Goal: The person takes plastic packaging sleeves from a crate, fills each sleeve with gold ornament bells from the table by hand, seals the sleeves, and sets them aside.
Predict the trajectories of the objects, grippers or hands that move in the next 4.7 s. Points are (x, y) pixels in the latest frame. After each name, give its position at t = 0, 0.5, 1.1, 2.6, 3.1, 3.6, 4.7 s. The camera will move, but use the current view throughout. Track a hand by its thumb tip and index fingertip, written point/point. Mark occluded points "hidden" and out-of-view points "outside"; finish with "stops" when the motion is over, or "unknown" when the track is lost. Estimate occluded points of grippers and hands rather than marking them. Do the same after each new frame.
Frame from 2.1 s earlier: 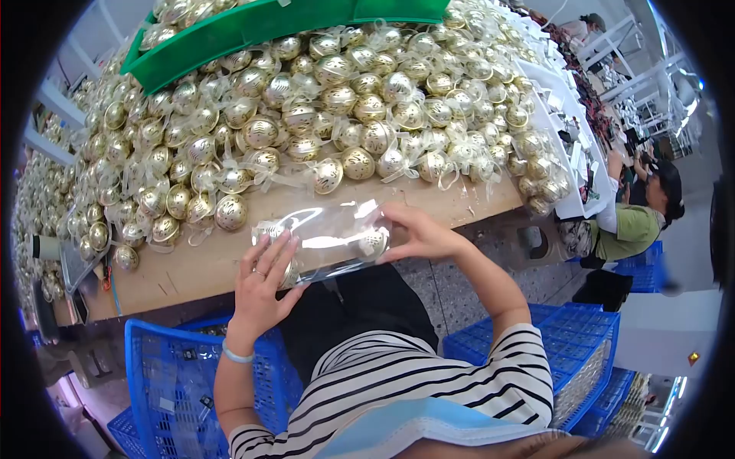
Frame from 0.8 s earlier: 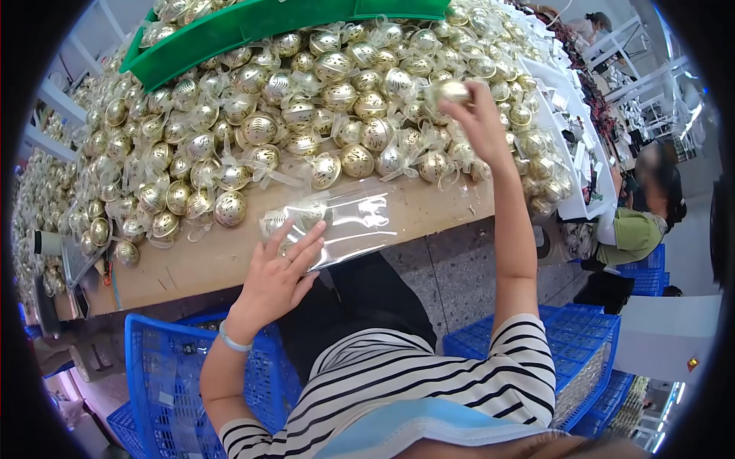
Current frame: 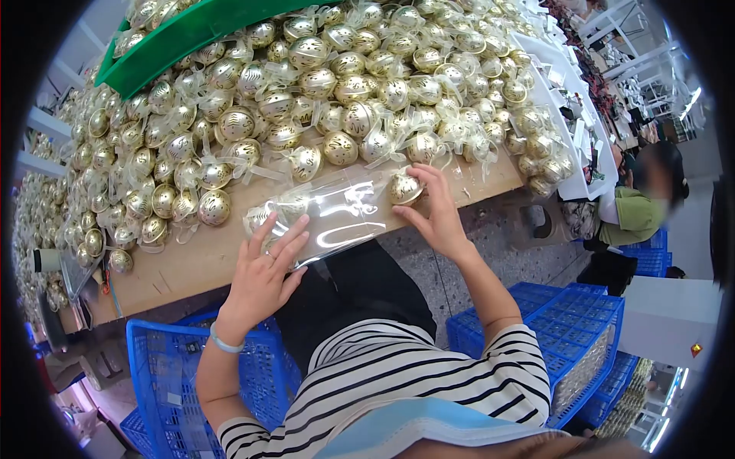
gold ornament bell: (405, 188) (413, 186) (337, 232) (304, 238) (307, 237) hidden hidden
gold ornament bell: hidden hidden hidden (417, 201) (331, 199) (330, 189) (307, 189)
gold ornament bell: (424, 148) (424, 148) (424, 148) (424, 148) (424, 148) (424, 148) (345, 226)
left hand: (296, 271)/(303, 237) (298, 271)/(304, 236) (295, 273)/(305, 228) (314, 264)/(325, 226) (314, 263)/(335, 222) (314, 263)/(337, 225) (324, 259)/(301, 217)
right hand: (400, 206)/(413, 167) (411, 201)/(416, 168) (352, 241)/(329, 215) (402, 210)/(411, 175) (349, 219)/(340, 179) (407, 164)/(443, 149) (360, 238)/(336, 216)

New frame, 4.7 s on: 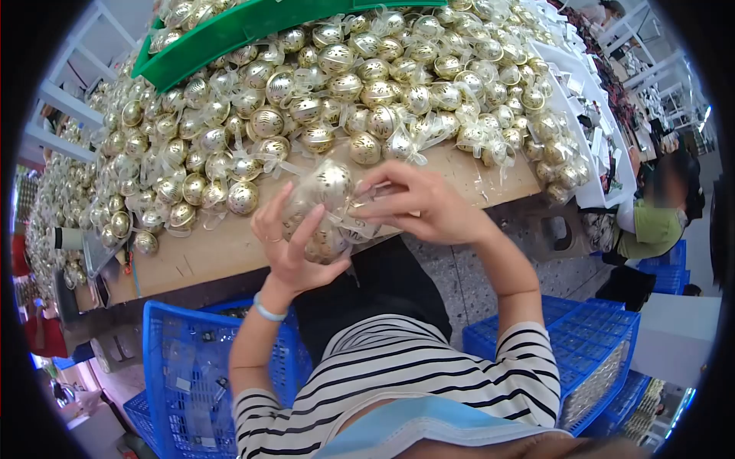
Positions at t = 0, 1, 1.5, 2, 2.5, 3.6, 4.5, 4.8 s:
clear plastic sleeve: (331, 212) (316, 212) (295, 203) (300, 217) (300, 221) (308, 206) (318, 239) (378, 201)
left hand: (344, 249)/(325, 205) (318, 257)/(272, 242) (306, 252)/(258, 234) (286, 264)/(216, 231) (257, 244)/(220, 227) (277, 280)/(258, 300) (304, 278)/(281, 287) (406, 255)/(362, 217)
right hand: (378, 228)/(357, 205) (307, 205)/(282, 192) (324, 212)/(313, 166) (322, 224)/(300, 200) (307, 260)/(271, 223) (325, 253)/(328, 245) (348, 256)/(324, 230) (414, 253)/(422, 179)

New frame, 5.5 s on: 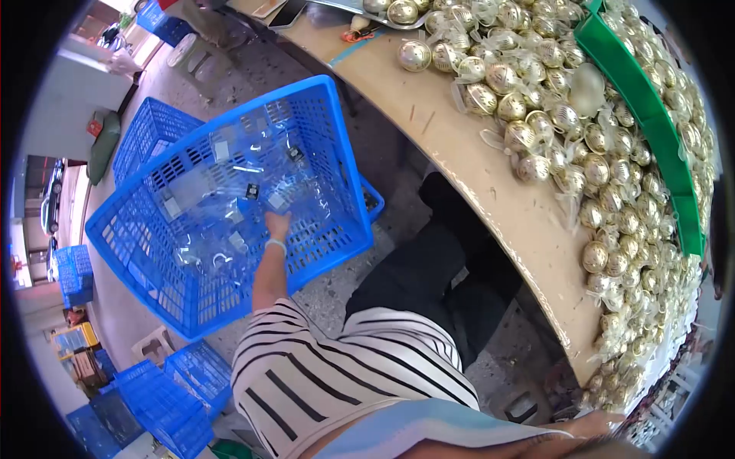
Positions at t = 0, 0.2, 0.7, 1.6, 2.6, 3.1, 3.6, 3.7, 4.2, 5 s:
clear plastic sleeve: (597, 349) (605, 364) (619, 396) stops
clear plastic sleeve: (281, 195) (285, 193) (296, 195) (328, 199) (517, 293) (563, 274) (550, 270) (542, 285) (548, 267) (555, 273)
gold ornament bell: hidden hidden hidden (618, 254) (587, 314) (581, 328) (562, 306) (543, 317) (537, 223) (541, 229)
gold ornament bell: hidden hidden hidden hidden (543, 176) (543, 176) (543, 176) (543, 176) (543, 176) (524, 174)
left hand: (288, 209)/(269, 206) (280, 198)/(269, 203) (273, 215)/(284, 200) (296, 212)/(305, 202) (509, 282)/(523, 245) (566, 255)/(572, 224) (505, 272)/(546, 262) (500, 275)/(544, 264) (507, 270)/(549, 261) (511, 272)/(550, 262)
right hand: (620, 415)/(629, 423) (628, 383)/(642, 392) (595, 239)/(615, 225) (641, 250)/(629, 223) (594, 324)/(598, 300) (570, 329)/(593, 327) (550, 327)/(572, 301) (542, 335)/(555, 296) (539, 245)/(549, 226) (534, 190)/(528, 160)

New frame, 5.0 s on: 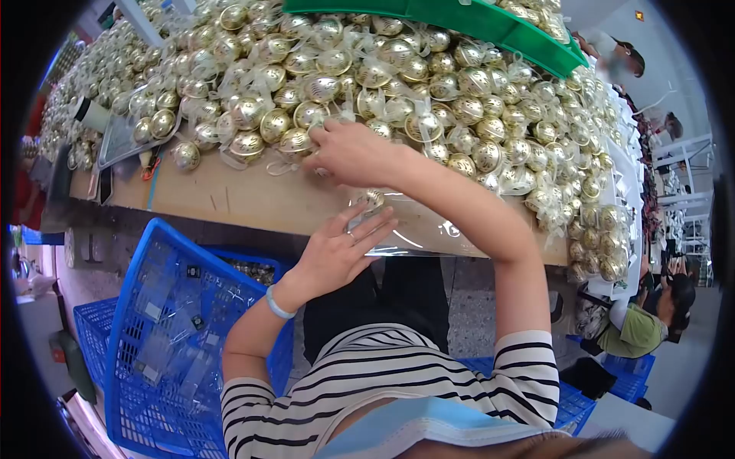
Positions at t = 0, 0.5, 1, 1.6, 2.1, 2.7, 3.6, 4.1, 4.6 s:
gold ornament bell: (366, 203) (366, 197) (365, 197) (367, 196) (371, 198) (370, 200) (371, 203) (373, 198) (382, 199)
gold ornament bell: (322, 170) (427, 126) hidden hidden hidden hidden hidden hidden hidden
gold ornament bell: hidden hidden hidden (415, 128) (501, 195) (388, 238) hidden hidden hidden
gold ornament bell: hidden hidden hidden hidden hidden hidden hidden (510, 218) (428, 226)
left hand: (373, 258)/(396, 224) (372, 257)/(396, 225) (371, 258)/(394, 224) (374, 257)/(395, 225) (373, 257)/(397, 228) (369, 260)/(393, 223) (376, 259)/(399, 220) (370, 259)/(401, 226) (378, 257)/(414, 230)
right hand: (339, 176)/(311, 159) (427, 147)/(451, 112) (339, 145)/(340, 103) (401, 144)/(408, 106) (484, 213)/(516, 181) (404, 257)/(394, 220) (339, 161)/(345, 131) (491, 235)/(510, 195) (438, 244)/(430, 213)

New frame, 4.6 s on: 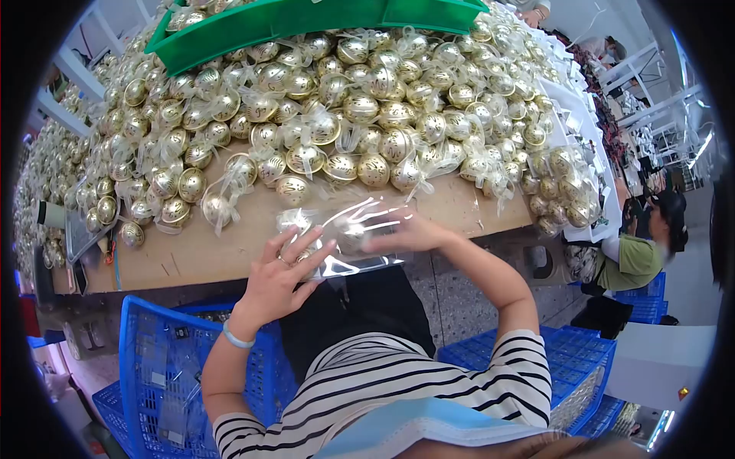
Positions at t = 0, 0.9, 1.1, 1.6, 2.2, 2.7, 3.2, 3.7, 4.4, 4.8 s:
gold ornament bell: (351, 236) (327, 218) stops
gold ornament bell: hidden hidden hidden (456, 96) (440, 221) (377, 248) (330, 255) stops
gold ornament bell: hidden hidden hidden hidden hidden hidden (403, 153) (410, 144) (467, 59) hidden
left hand: (312, 281)/(332, 246) (315, 277)/(336, 243) (315, 277)/(336, 243) (317, 277)/(336, 242) (304, 281)/(330, 245) (308, 280)/(331, 239) (313, 279)/(346, 254) (328, 279)/(351, 246) stops
right hand: (366, 252)/(352, 221) (414, 117)/(413, 112) (414, 113)/(413, 111) (453, 111)/(455, 85) (430, 237)/(457, 196) (390, 260)/(377, 227) (370, 254)/(362, 240) (403, 163)/(417, 121) (498, 66)/(478, 58) (507, 52)/(511, 51)

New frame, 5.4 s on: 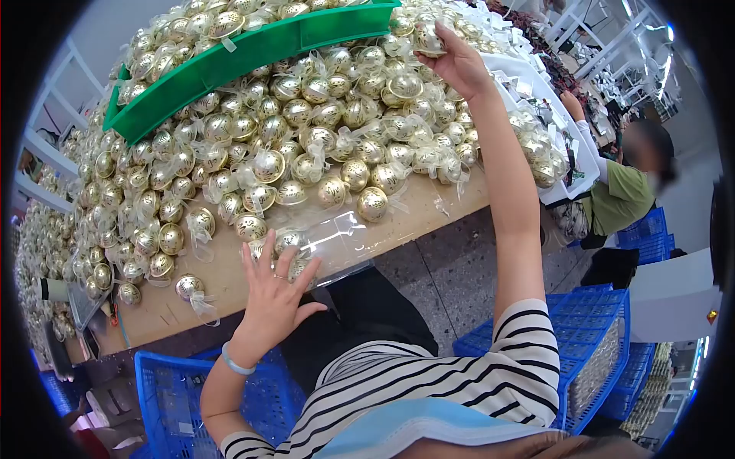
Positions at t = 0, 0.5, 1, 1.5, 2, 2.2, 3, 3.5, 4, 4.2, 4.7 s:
clear plastic sleeve: (312, 249) (309, 257) (309, 257) (309, 257) (311, 252) (314, 258) (299, 262) (298, 260) (301, 255) (303, 256) (302, 262)
gold ornament bell: (430, 39) (399, 114) (420, 227) (398, 219) (389, 221) (394, 230) (310, 239) (310, 238) (310, 233) (311, 236) (310, 240)
gold ornament bell: hidden hidden hidden hidden hidden hidden hidden (236, 141) (402, 239) (369, 245) (324, 272)
left hand: (319, 305)/(319, 258) (353, 192)/(347, 202) (267, 182)/(250, 192) (264, 145)/(244, 109) (313, 299)/(321, 256) (302, 300)/(319, 261) (300, 297)/(317, 264) (301, 301)/(316, 262) (305, 302)/(318, 255) (301, 301)/(316, 254) (297, 300)/(313, 256)
right hand: (447, 27)/(428, 24) (419, 93)/(374, 76) (411, 243)/(423, 205) (390, 238)/(407, 203) (397, 236)/(398, 206) (395, 248)/(397, 213) (353, 248)/(344, 228) (235, 156)/(246, 120) (402, 250)/(400, 215) (368, 268)/(373, 228) (346, 273)/(332, 252)

